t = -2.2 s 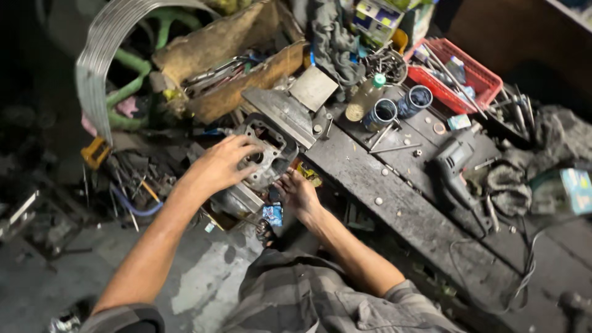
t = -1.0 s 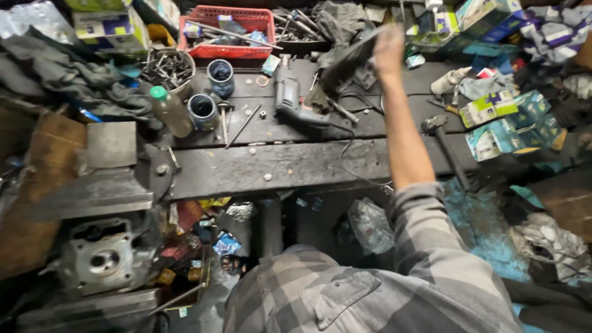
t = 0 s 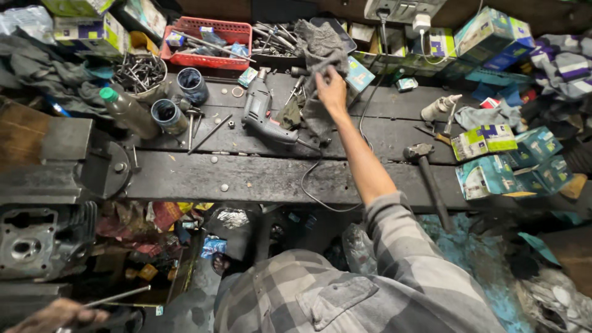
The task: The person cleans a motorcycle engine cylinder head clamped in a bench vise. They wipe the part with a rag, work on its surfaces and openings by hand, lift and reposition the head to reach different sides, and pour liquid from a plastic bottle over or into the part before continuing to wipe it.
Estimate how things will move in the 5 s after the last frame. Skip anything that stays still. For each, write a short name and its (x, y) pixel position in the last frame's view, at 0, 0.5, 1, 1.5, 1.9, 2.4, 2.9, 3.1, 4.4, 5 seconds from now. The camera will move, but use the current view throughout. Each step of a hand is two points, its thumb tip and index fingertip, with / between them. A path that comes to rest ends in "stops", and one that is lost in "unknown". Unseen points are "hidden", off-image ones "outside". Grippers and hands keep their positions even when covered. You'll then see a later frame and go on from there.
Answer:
grey knitted rag: (321, 69) (259, 230) (270, 321) (272, 291) (265, 326) (354, 287) (333, 281) (330, 267) (229, 261) (248, 240)
metal engine valve: hidden hidden (260, 265) (236, 276) (246, 274) hidden hidden hidden (238, 282) (241, 256)
left hand: (91, 281)/(83, 272) outside/(59, 324) (241, 315)/(235, 306) (231, 321)/(222, 304) (251, 319)/(234, 296) outside/(259, 328) outside/(262, 323) outside/(226, 329) outside outside/(263, 327)
right hand: (311, 68)/(317, 70) (299, 206)/(297, 181) (275, 282)/(249, 296) (273, 271)/(265, 259) (253, 284)/(238, 287) (406, 299)/(389, 264) (365, 271)/(365, 233) (327, 271)/(336, 230) (252, 285)/(241, 265) (282, 241)/(266, 223)

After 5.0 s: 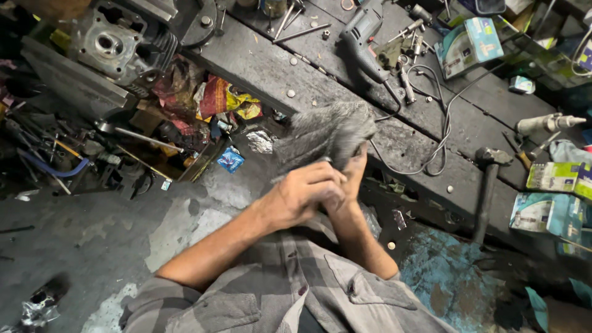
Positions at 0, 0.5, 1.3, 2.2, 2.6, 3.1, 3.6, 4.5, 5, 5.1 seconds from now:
grey knitted rag: (326, 134) (310, 107) (313, 113) (267, 111) (217, 93) (148, 56) (148, 62) (167, 80) (169, 74) (167, 66)
metal engine valve: (316, 142) (325, 126) hidden hidden outside stops
left hand: (317, 203)/(336, 196) (325, 147)/(322, 139) (276, 55)/(287, 33) outside (176, 70)/(181, 76) (217, 116)/(220, 114) (173, 105)/(178, 108) (163, 95)/(174, 96) (163, 112)/(168, 114) (160, 111)/(165, 112)
right hand: (359, 149)/(347, 129) (339, 138)/(336, 123) (356, 84)/(325, 82) (280, 115)/(272, 105) (280, 110)/(272, 101) (126, 45)/(96, 10) (97, 25)/(79, 4) (132, 32)/(134, 31) (135, 24)/(131, 17) (108, 28)/(88, 22)

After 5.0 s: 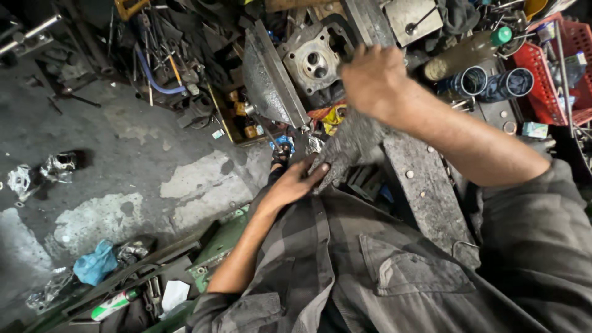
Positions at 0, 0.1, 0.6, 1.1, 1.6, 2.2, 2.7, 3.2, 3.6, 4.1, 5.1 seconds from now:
grey knitted rag: (352, 143) (358, 140) (330, 159) (365, 176) (338, 156) (333, 128) (331, 136) (360, 143) (333, 154) (380, 170) (353, 95)
left hand: (324, 169)/(316, 158) (321, 167)/(314, 155) (287, 178)/(292, 155) (322, 187)/(333, 168) (340, 168)/(342, 154) (331, 155)/(334, 138) (335, 160)/(342, 137) (322, 174)/(331, 156) (317, 177)/(343, 150) (342, 177)/(352, 166) (330, 173)/(337, 169)
right hand: (362, 96)/(360, 83) (343, 91)/(329, 74) (362, 166)/(363, 156) (391, 200)/(384, 186) (336, 98)/(332, 85) (329, 90)/(319, 77) (349, 98)/(334, 66) (363, 139)/(352, 154) (343, 184)/(335, 175) (411, 189)/(404, 172) (346, 85)/(334, 72)

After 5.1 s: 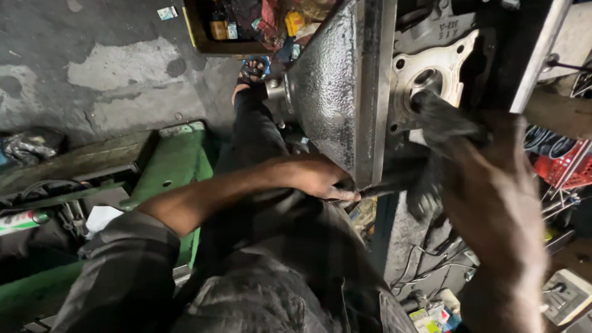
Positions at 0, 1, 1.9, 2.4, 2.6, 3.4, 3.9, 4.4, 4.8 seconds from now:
grey knitted rag: (435, 153) (363, 190) (486, 224) stops
navy cloth with tan stripes: hidden hidden hidden hidden hidden hidden (353, 169) (314, 215) (309, 273)
left hand: (347, 206)/(350, 191) (365, 222)/(363, 198) (345, 243)/(349, 235) (271, 224)/(279, 220) (250, 221)/(258, 219) (251, 234)/(258, 232) (256, 227)/(264, 219) (267, 223)/(283, 207) (244, 308)/(264, 276)
right hand: (446, 156)/(443, 132) (372, 204)/(386, 188) (367, 248)/(368, 237) (331, 249)/(332, 236) (321, 250)/(323, 241) (354, 161)/(362, 152) (337, 191)/(348, 182) (327, 220)/(311, 210) (363, 248)/(352, 229)

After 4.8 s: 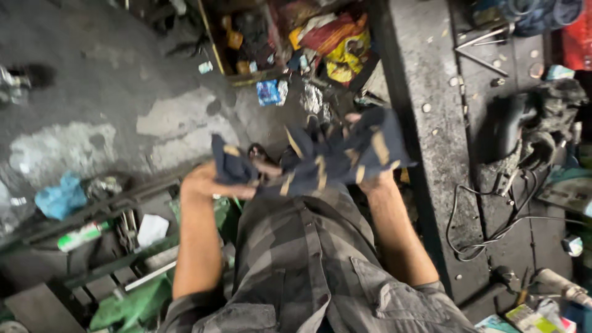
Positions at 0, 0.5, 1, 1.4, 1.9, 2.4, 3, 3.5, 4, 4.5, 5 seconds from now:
navy cloth with tan stripes: (324, 162) (353, 121) (417, 90) (379, 49) (364, 28) (364, 29) (347, 33) (371, 71) (369, 42) (368, 64) (382, 33)
left hand: (254, 194)/(274, 167) (366, 102)/(353, 82) (390, 110)/(394, 73) (376, 116)/(357, 116) (361, 83)/(351, 98) (337, 89)/(342, 80) (345, 101)/(338, 103) (354, 102)/(372, 57) (388, 44)/(370, 69) (334, 107)/(337, 89) (336, 94)/(338, 89)
right hand: (379, 126)/(364, 115) (362, 92)/(334, 93) (449, 96)/(422, 84) outside outside outside outside (392, 102)/(388, 81) (403, 55)/(403, 6) (397, 28)/(388, 24) outside

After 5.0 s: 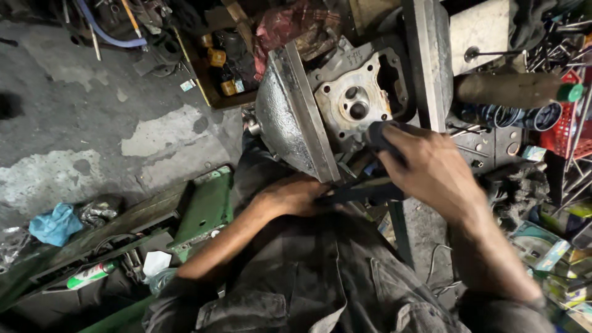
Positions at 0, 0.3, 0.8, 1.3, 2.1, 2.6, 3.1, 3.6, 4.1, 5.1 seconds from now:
navy cloth with tan stripes: (375, 166) (358, 145) (371, 176) (381, 172) (369, 158) (359, 156) (410, 205) (452, 276) (445, 251) (446, 211)
metal engine valve: (486, 54) (486, 54) (486, 54) (486, 54) (486, 54) (486, 54) (486, 54) (486, 54) (486, 54) (507, 241)
left hand: (331, 210)/(332, 192) (339, 211)/(330, 196) (325, 219)/(332, 211) (321, 212)/(339, 205) (323, 209)/(344, 200) (318, 195)/(342, 170) (344, 218)/(380, 200) (427, 279)/(482, 239) (497, 196)/(486, 172) (484, 260)/(514, 275)
right hand: (385, 151)/(381, 129) (363, 135)/(363, 119) (385, 160)/(369, 148) (390, 191)/(391, 176) (372, 172)/(374, 156) (363, 175)/(361, 163) (469, 238)/(457, 224) (474, 303)/(466, 291) (425, 250)/(418, 245) (419, 221)/(442, 206)

